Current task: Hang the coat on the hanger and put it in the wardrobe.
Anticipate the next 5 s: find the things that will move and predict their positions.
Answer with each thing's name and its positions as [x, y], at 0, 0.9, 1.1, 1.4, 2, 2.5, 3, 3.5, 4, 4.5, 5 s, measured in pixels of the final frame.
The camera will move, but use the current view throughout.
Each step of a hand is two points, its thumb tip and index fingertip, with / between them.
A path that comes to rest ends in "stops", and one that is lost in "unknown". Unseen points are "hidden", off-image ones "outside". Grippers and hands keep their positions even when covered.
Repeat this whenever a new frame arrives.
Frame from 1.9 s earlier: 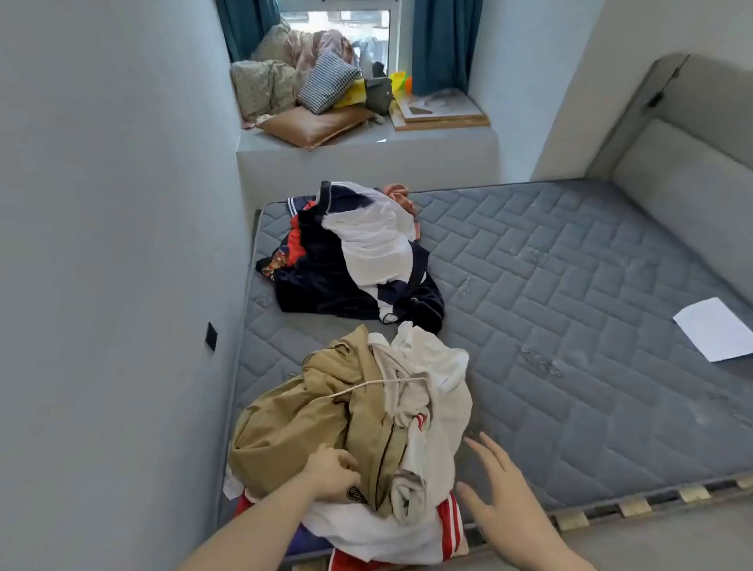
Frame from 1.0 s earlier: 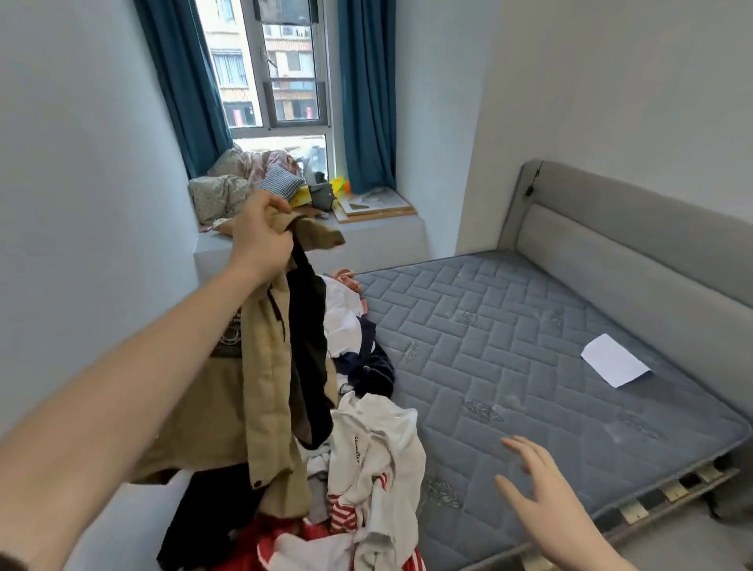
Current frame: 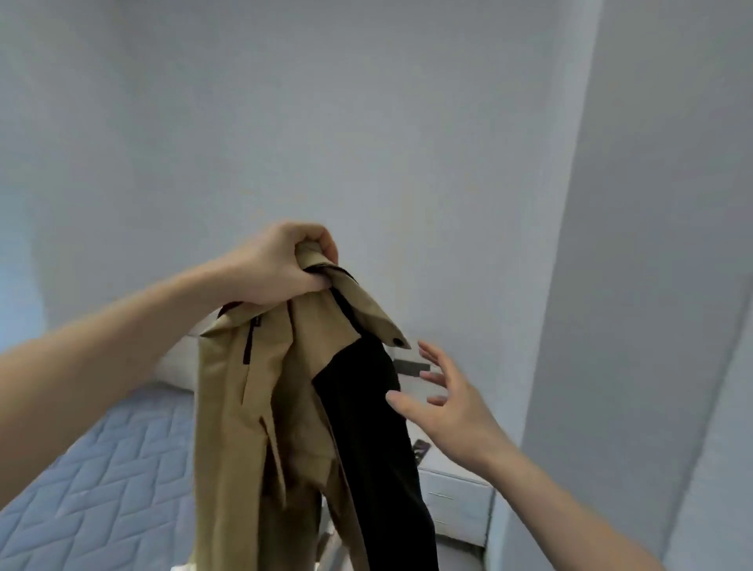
khaki and black coat: [308, 430] outside outside outside outside outside outside outside outside outside [454, 467]
left hand: [319, 277]/[329, 262] [713, 410]/[713, 405] outside outside outside outside outside outside outside [479, 553]/[505, 561] [478, 409]/[477, 414]
right hand: [388, 393]/[414, 334] outside outside outside outside outside outside outside outside outside/[542, 566] [675, 478]/[747, 489]

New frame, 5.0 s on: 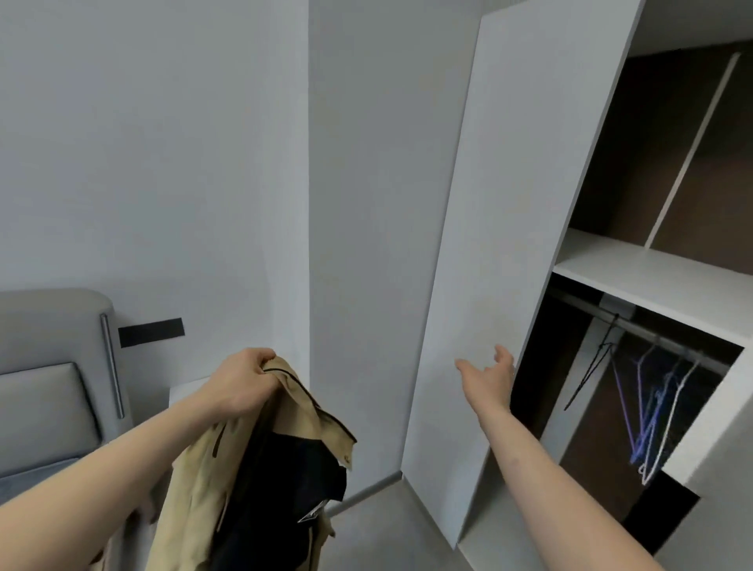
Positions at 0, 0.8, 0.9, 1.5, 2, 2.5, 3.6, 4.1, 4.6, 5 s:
khaki and black coat: [259, 477] [286, 343] [285, 338] [281, 337] [281, 329] [299, 332] [445, 339] [408, 341] [324, 396] [239, 445]
plain white wardrobe door: [508, 265] [512, 240] [509, 241] [450, 241] [410, 234] [388, 277] stops
dark wire hanger: [592, 367] [592, 367] [592, 367] [592, 367] [592, 367] [592, 367] [580, 362] [501, 354] [395, 438] [298, 417]
left hand: [270, 380]/[271, 389] [282, 298]/[283, 301] [285, 294]/[287, 298] [294, 295]/[292, 297] [295, 293]/[290, 294] [320, 298]/[316, 298] [449, 301]/[445, 299] [413, 311]/[409, 306] [319, 362]/[309, 363] [239, 392]/[233, 396]
right hand: [453, 362]/[490, 347] [504, 305]/[535, 309] [507, 303]/[531, 310] [427, 310]/[434, 310] [363, 293]/[370, 297] [404, 326]/[407, 326] [575, 357]/[572, 361] [511, 360]/[503, 359] [404, 431]/[411, 433] [312, 436]/[324, 428]

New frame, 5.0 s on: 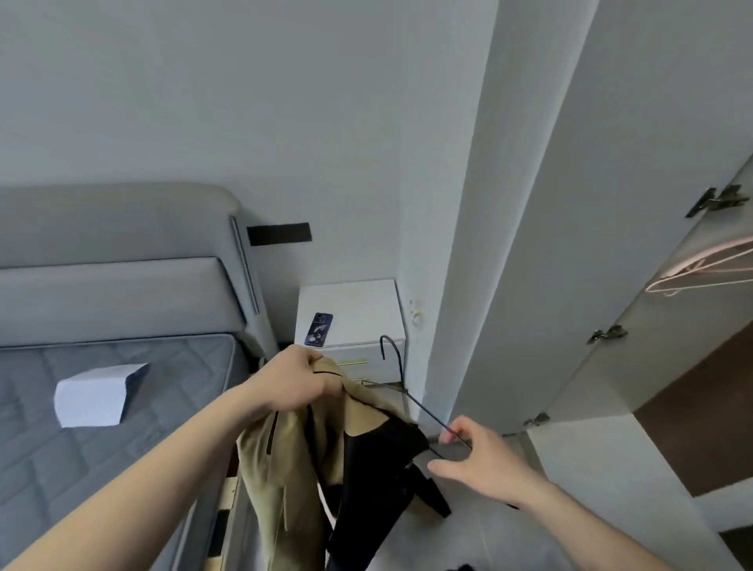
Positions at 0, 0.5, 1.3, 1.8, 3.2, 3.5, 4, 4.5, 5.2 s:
khaki and black coat: [335, 465] [227, 506] [244, 467] [285, 419] [175, 469] [134, 470] [101, 453] [117, 421] [152, 350]
dark wire hanger: [418, 418] [293, 340] [205, 262] [238, 224] [335, 311] [285, 344] [214, 391] [186, 377] [273, 332]
left hand: [342, 387]/[336, 385] [208, 420]/[207, 409] [182, 374]/[171, 352] [402, 446]/[346, 408] [78, 286]/[101, 325] [102, 261]/[91, 300] [107, 275]/[102, 292] [99, 184]/[101, 226] [176, 266]/[178, 197]
right hand: [434, 467]/[451, 451] [336, 385]/[360, 378] [287, 308]/[319, 296] [271, 256]/[291, 269] [356, 318]/[382, 325] [354, 317]/[352, 355] [328, 342]/[317, 376] [256, 349]/[279, 385] [318, 324]/[352, 369]

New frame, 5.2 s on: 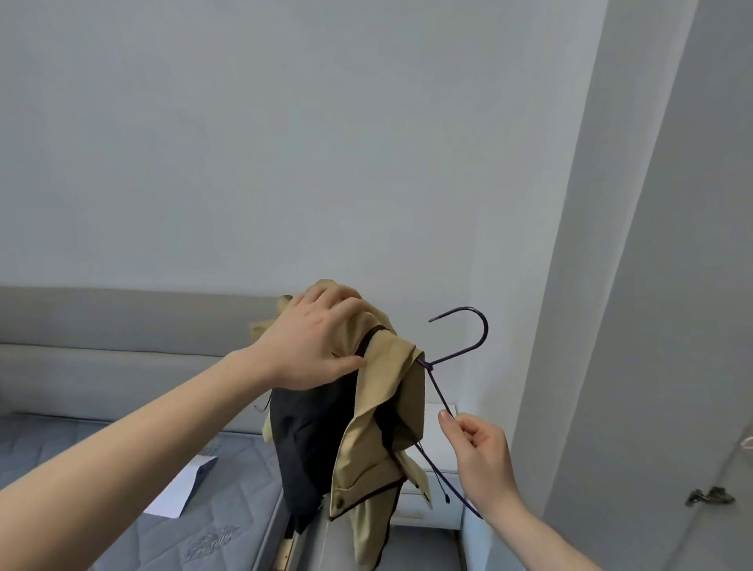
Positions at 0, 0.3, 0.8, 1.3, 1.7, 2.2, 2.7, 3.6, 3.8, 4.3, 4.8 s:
khaki and black coat: [341, 412] [340, 428] [332, 458] [313, 451] [301, 442] [392, 438] [404, 424] [383, 411] [388, 409] [478, 419] [469, 424]
dark wire hanger: [433, 406] [430, 409] [420, 362] [412, 353] [404, 356] [398, 378] [419, 339] [430, 344] [450, 309] [494, 260] [551, 310]
left hand: [368, 358]/[372, 317] [375, 339]/[379, 324] [353, 315]/[346, 326] [334, 299]/[323, 314] [326, 298]/[316, 316] [324, 338]/[311, 342] [352, 293]/[350, 297] [306, 300]/[307, 294] [321, 290]/[323, 285] [352, 306]/[350, 302] [377, 293]/[378, 285]
right hand: [440, 415]/[469, 452] [437, 420]/[469, 457] [512, 434]/[491, 432] [418, 422]/[417, 419] [410, 416]/[414, 427] [488, 268]/[483, 277] [420, 319]/[438, 333] [522, 267]/[523, 283] [439, 345]/[457, 357] [406, 316]/[424, 323] [587, 365]/[609, 392]

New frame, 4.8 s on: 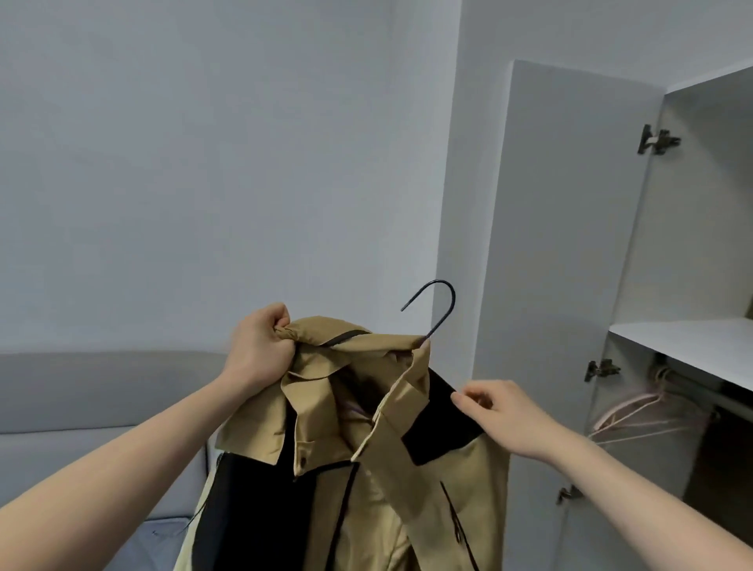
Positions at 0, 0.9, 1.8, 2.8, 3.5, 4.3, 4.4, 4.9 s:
khaki and black coat: [359, 459] [490, 487] outside outside outside outside outside outside
dark wire hanger: [421, 347] [580, 384] outside hidden outside outside stops
left hand: [272, 342]/[272, 335] [472, 391]/[460, 374] [631, 408]/[633, 396] [718, 380]/[752, 365] [752, 378]/[750, 364] stops
right hand: [450, 392]/[468, 412] [589, 438]/[626, 477] outside outside outside outside outside outside

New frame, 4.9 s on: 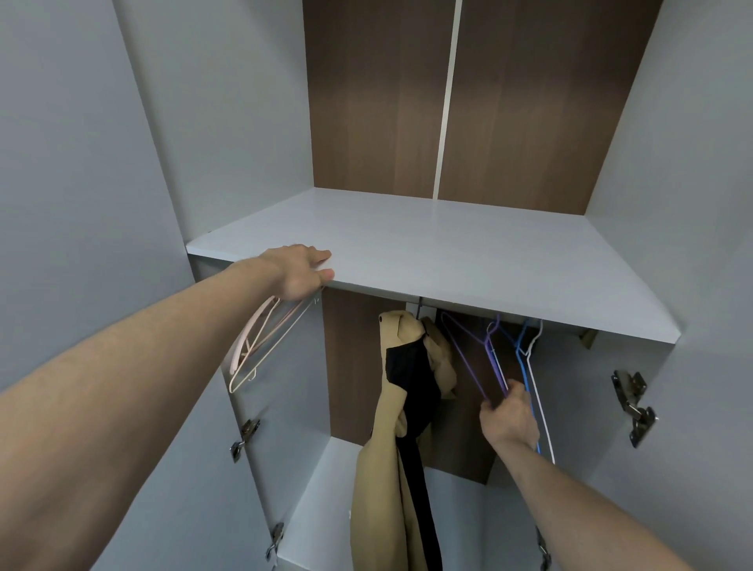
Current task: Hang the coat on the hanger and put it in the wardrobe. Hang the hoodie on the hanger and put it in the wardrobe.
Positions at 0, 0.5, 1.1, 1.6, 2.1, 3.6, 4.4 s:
light purple hanger: [485, 365] [475, 372] [436, 373] outside hidden hidden hidden
left hand: [330, 267]/[324, 247] [329, 267]/[323, 248] [288, 430]/[310, 369] outside unknown
right hand: [484, 402]/[509, 385] [461, 412]/[454, 417] [421, 443]/[412, 455] outside unknown

